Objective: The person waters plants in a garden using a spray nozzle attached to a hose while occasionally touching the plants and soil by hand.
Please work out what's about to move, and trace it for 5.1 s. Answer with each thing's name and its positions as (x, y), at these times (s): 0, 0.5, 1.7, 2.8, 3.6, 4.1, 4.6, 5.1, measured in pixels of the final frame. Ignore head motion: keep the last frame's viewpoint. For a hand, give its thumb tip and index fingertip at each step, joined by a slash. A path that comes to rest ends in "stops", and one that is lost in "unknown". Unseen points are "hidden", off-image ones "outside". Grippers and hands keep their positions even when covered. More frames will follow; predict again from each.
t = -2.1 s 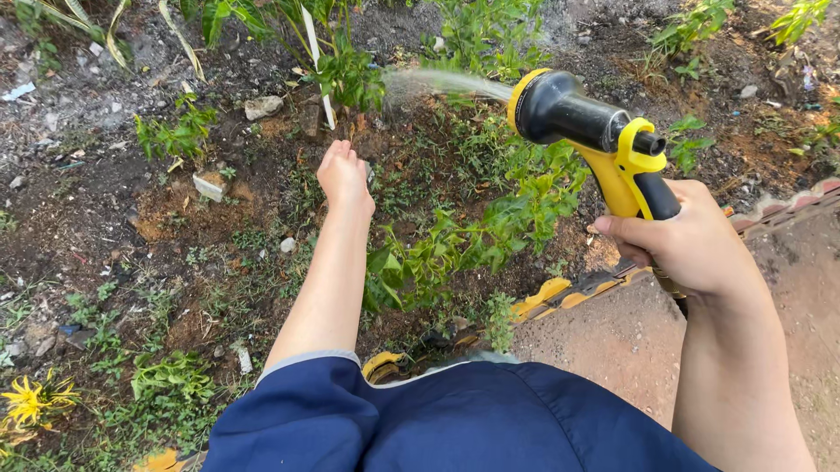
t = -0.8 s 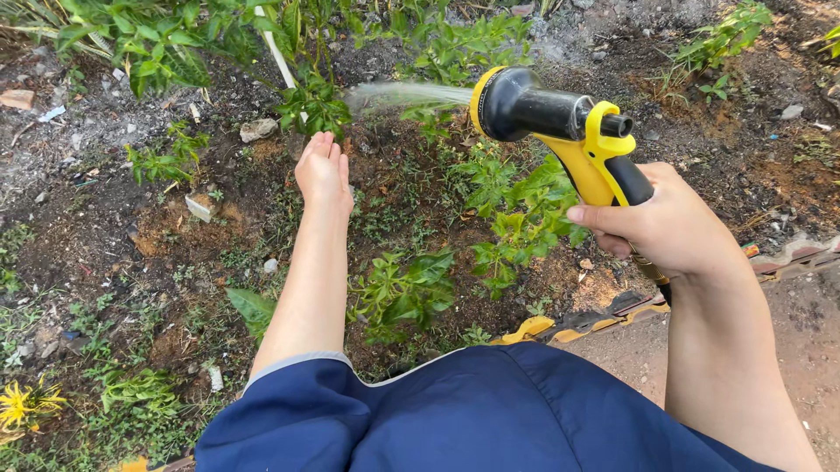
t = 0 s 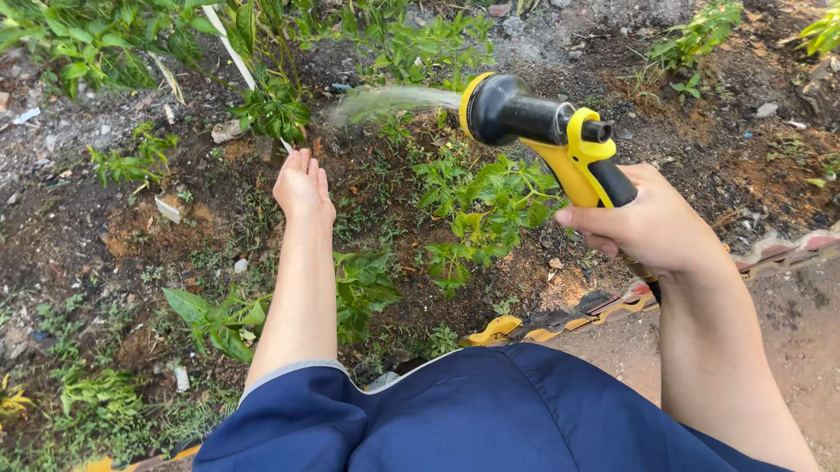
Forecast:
yellow and black hose spray nozzle: (559, 140) (625, 125) (639, 102) (641, 68) (620, 130) (668, 128) (688, 94) (705, 61)
left hand: (292, 155)/(296, 150) (322, 165)/(320, 161) (337, 111)/(340, 108) (334, 85)/(338, 82) (357, 96)/(361, 94) (384, 91)/(387, 91) (389, 89)/(390, 90) (394, 92)/(392, 93)
right hand: (563, 221)/(574, 212) (627, 207)/(636, 198) (615, 197)/(624, 178) (589, 166)/(606, 134) (593, 214)/(601, 215) (641, 207)/(650, 202) (672, 167)/(682, 167) (694, 134)/(700, 132)

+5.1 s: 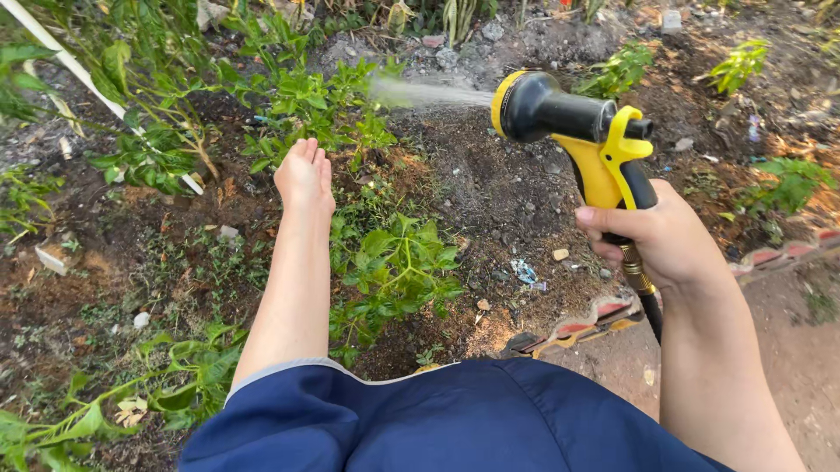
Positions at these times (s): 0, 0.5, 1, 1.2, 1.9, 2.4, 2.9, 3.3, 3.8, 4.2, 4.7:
yellow and black hose spray nozzle: (588, 142) (610, 144) (628, 142) (630, 147) (626, 159) (615, 169) (582, 202) (550, 214) (557, 233) (554, 244) (569, 251)
left hand: (300, 142)/(303, 140) (305, 154)/(305, 150) (311, 161)/(312, 157) (314, 161)/(315, 158) (326, 169)/(326, 165) (324, 172)/(328, 170) (314, 176)/(321, 173) (304, 180)/(316, 178) (304, 182)/(316, 179) (300, 185)/(311, 179) (294, 187)/(303, 184)
right hand: (582, 217)/(590, 212) (604, 219)/(609, 212) (621, 218)/(626, 213) (626, 223)/(630, 210) (625, 233)/(632, 226) (607, 248)/(613, 235) (569, 279)/(582, 272) (539, 297)/(546, 279) (548, 311)/(561, 308) (543, 326)/(560, 328) (558, 333)/(570, 331)

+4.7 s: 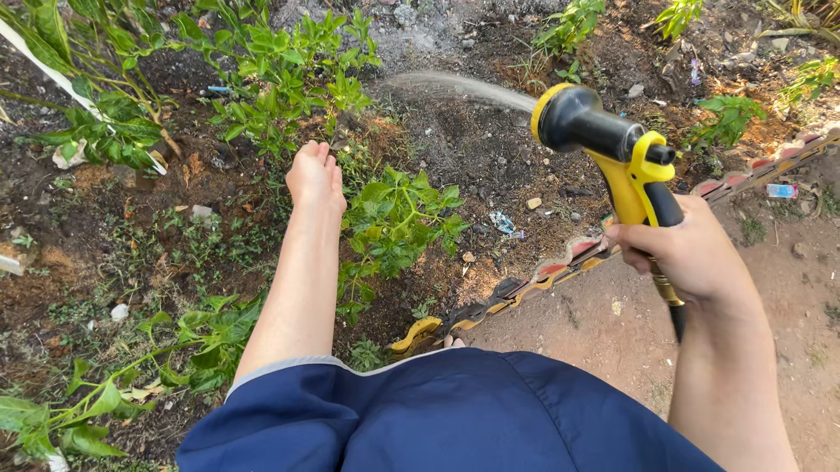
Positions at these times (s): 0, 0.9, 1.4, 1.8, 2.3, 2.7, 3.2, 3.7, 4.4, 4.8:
yellow and black hose spray nozzle: (617, 160) (678, 187) (691, 212) (730, 210) (785, 195) (795, 197) outside (821, 110) outside outside
left hand: (311, 144)/(314, 143) (384, 125)/(389, 124) (411, 126)/(414, 125) (443, 115)/(439, 114) (475, 112)/(470, 112) (489, 111)/(481, 110) (545, 99)/(538, 102) (553, 82)/(543, 86) (550, 63)/(543, 68) (593, 53)/(583, 60)
right hand: (611, 234)/(620, 231) (660, 258)/(674, 259) (682, 280)/(698, 281) (730, 277)/(745, 274) (784, 258)/(792, 256) (797, 253)/(802, 250) outside (812, 160)/(813, 150) (813, 128)/(811, 126) (839, 134)/(839, 137)

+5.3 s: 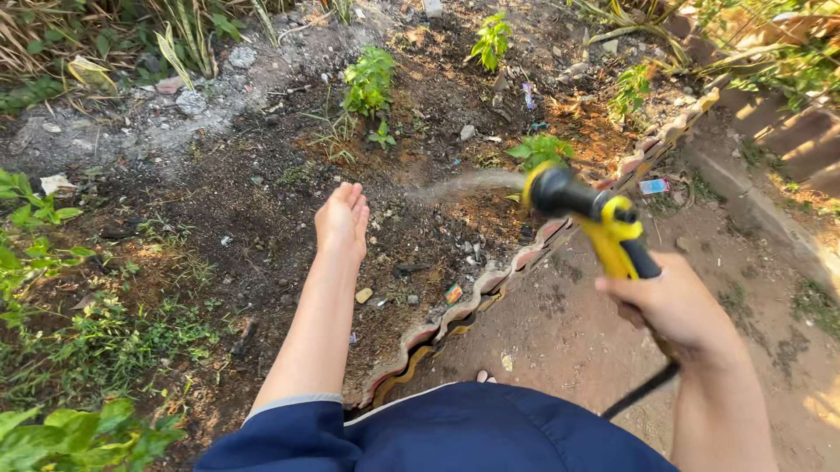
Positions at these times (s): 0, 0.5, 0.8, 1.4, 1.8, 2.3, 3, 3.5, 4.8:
yellow and black hose spray nozzle: (596, 223) (657, 185) (664, 207) (688, 200) (706, 170) (724, 136) (784, 76) (817, 54) (832, 15)
left hand: (344, 184)/(350, 184) (374, 164)/(376, 162) (411, 172)/(406, 166) (470, 160)/(464, 154) (486, 132)/(481, 129) (500, 100)/(496, 101) (561, 63)/(551, 69) (592, 55)/(580, 61) (643, 10)/(628, 18)
right hand: (600, 288)/(617, 291) (641, 255)/(642, 248) (664, 274)/(662, 264) (689, 258)/(687, 249) (709, 220)/(710, 213) (734, 185)/(730, 173) (773, 125)/(771, 121) (802, 101)/(796, 96) (822, 60)/(819, 55)

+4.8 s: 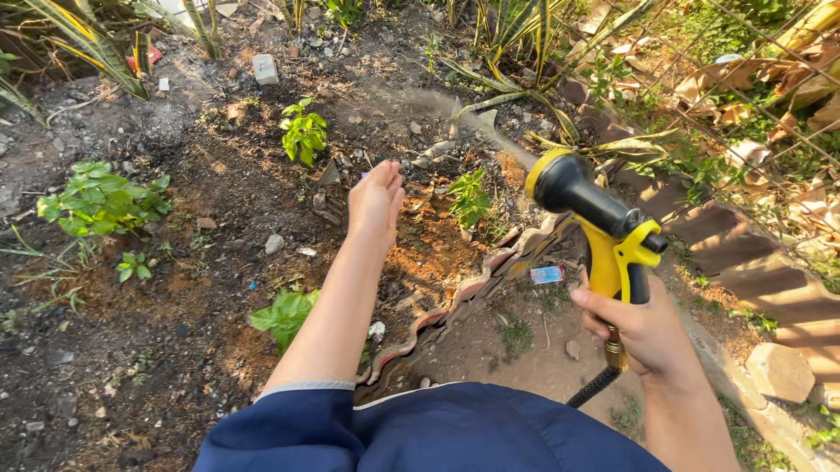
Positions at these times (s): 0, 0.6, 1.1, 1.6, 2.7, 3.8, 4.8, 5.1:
yellow and black hose spray nozzle: (600, 226) (644, 205) (622, 189) (646, 172) (668, 92) (681, 57) (685, 47) (676, 54)
left hand: (385, 164)/(388, 162) (432, 161)/(419, 157) (427, 135)/(421, 134) (441, 112)/(432, 112) (450, 57)/(439, 59) (466, 37)/(455, 42) (463, 45)/(454, 51) (463, 49)/(454, 54)
right hand: (580, 301)/(587, 284) (623, 269)/(623, 261) (611, 253)/(615, 245) (632, 229)/(636, 223) (663, 143)/(662, 135) (677, 105)/(674, 100) (680, 98)/(677, 93) (671, 100)/(671, 99)

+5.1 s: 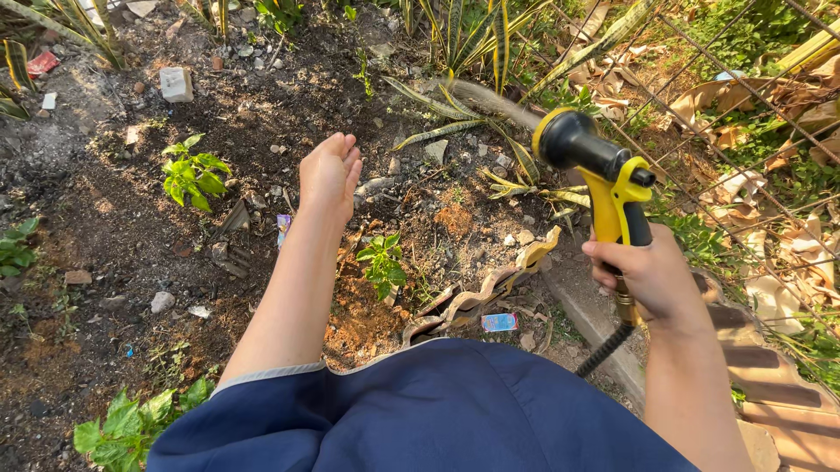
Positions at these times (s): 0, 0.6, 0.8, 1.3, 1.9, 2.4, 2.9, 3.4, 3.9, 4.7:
yellow and black hose spray nozzle: (601, 181) (624, 169) (636, 167) (638, 167) (632, 187) (621, 193) (570, 224) (558, 217) (552, 222) (619, 196)
left hand: (338, 136)/(341, 134) (344, 138)/(347, 139) (347, 139)/(351, 140) (348, 139)/(352, 140) (345, 137)/(349, 139) (344, 137)/(353, 138) (332, 142)/(339, 140) (327, 143)/(333, 139) (303, 155)/(311, 150) (331, 147)/(340, 142)
right hand: (588, 248)/(592, 242) (599, 239)/(606, 231) (606, 235)/(611, 229) (613, 240)/(620, 240) (620, 250)/(622, 252) (610, 250)/(611, 244) (576, 281)/(595, 282) (568, 281)/(581, 281) (568, 286)/(579, 284) (587, 270)/(596, 270)

